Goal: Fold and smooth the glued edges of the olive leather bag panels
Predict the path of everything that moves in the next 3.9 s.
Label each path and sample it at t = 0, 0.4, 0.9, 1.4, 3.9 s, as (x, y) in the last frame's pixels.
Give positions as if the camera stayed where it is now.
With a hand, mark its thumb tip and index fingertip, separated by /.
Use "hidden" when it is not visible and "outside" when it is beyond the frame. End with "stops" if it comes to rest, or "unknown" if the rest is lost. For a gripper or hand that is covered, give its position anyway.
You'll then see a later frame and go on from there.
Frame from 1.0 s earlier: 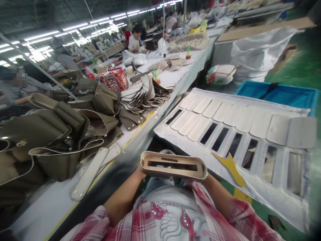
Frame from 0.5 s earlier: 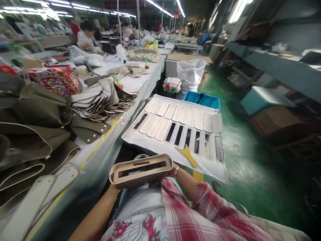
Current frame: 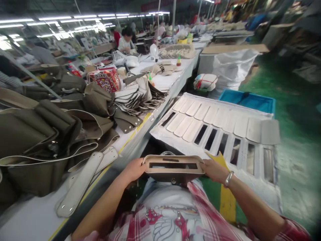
olive leather bag: (174, 169) (169, 171) (168, 173) (184, 170) (184, 170)
left hand: (146, 164)/(146, 165) (145, 162)/(147, 164) (149, 162)/(149, 161) (130, 156)/(131, 154) (163, 144)/(172, 138)
right hand: (202, 171)/(201, 171) (202, 168)/(202, 171) (200, 158)/(203, 167) (189, 126)/(187, 129) (199, 124)/(198, 125)

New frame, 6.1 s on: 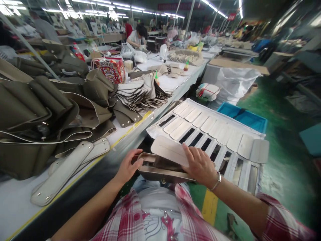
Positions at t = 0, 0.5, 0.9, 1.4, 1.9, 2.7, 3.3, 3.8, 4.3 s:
cream oblong base panel: (175, 152) (164, 156) (166, 158) (160, 165) (161, 167) (163, 165) (158, 164) (167, 165) (168, 164)
left hand: (141, 158)/(142, 152) (147, 165)/(148, 152) (145, 161)/(147, 158) (143, 160)/(141, 152) (139, 159)/(140, 157) (139, 157)/(142, 158) (153, 160)/(153, 150) (166, 184)/(173, 166) (168, 182)/(179, 166)
right hand: (181, 163)/(181, 143) (174, 165)/(171, 147) (179, 165)/(172, 152) (173, 173)/(166, 157) (172, 178)/(162, 158) (175, 175)/(164, 155) (172, 178)/(160, 156) (196, 161)/(190, 158) unknown

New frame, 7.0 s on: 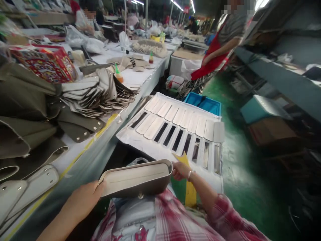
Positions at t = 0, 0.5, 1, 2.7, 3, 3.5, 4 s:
left hand: (104, 182)/(98, 195) (104, 181)/(98, 192) (94, 176)/(97, 190) (97, 175)/(95, 192) (101, 178)/(98, 189) (109, 180)/(99, 190) (153, 195)/(161, 178)

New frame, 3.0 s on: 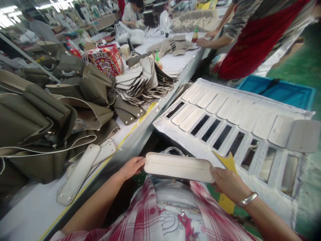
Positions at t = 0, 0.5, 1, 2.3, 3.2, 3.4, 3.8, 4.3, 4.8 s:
left hand: (147, 159)/(144, 167) (153, 162)/(145, 168) (195, 190)/(205, 176) (164, 160)/(169, 154) (187, 165)/(195, 161) (178, 162)/(188, 160) (160, 160)/(173, 158) (149, 161)/(159, 159) (166, 168)/(170, 162)
right hand: (216, 178)/(212, 177) (216, 164)/(217, 180) unknown

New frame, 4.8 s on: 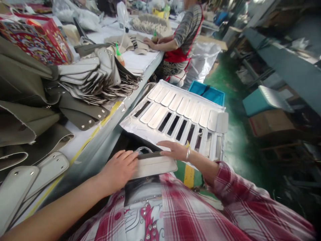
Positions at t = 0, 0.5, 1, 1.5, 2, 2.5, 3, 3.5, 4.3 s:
olive leather bag: (149, 165) (147, 169) (147, 168) (146, 166) (144, 163) (142, 164) (138, 164) (143, 170) (149, 172)
cream oblong base panel: (149, 167) (147, 170) (147, 167) (146, 166) (144, 162) (142, 163) (138, 163) (143, 168) (150, 169)
left hand: (137, 168)/(141, 161) (161, 175)/(159, 176) (161, 171)/(160, 173) (160, 168)/(159, 171) (137, 172)/(135, 175) (132, 175)/(131, 176) (114, 173)/(114, 177) (119, 178)/(117, 170) (168, 172)/(173, 153)
right hand: (163, 154)/(158, 147) (174, 172)/(173, 173) (172, 169)/(181, 171) (162, 166)/(161, 181) (152, 164)/(151, 180) (138, 167)/(134, 185) (125, 168)/(120, 186) (129, 174)/(129, 188) unknown

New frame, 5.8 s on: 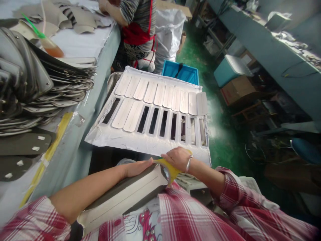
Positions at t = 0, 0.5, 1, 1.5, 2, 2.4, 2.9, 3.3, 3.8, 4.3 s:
olive leather bag: (124, 198) (122, 197) (123, 197) (124, 202) (125, 201) (130, 208) (135, 196) (132, 204) (129, 206) (122, 205)
cream oblong base panel: (124, 198) (122, 197) (123, 198) (124, 203) (125, 200) (130, 203) (132, 200) (132, 206) (130, 208) (123, 208)
yellow plastic scraper: (170, 168) (164, 163) (164, 164) (164, 167) (161, 165) (178, 156) (187, 185) (180, 181) (177, 181) (167, 182)
right hand: (162, 155)/(172, 162) (152, 153)/(161, 156) (151, 155)/(160, 157) (149, 159)/(159, 160) (143, 161)/(152, 161) (175, 151)/(171, 147) (186, 191)/(180, 187) (175, 184)/(174, 184) (169, 184)/(170, 182) (160, 179)/(165, 180)

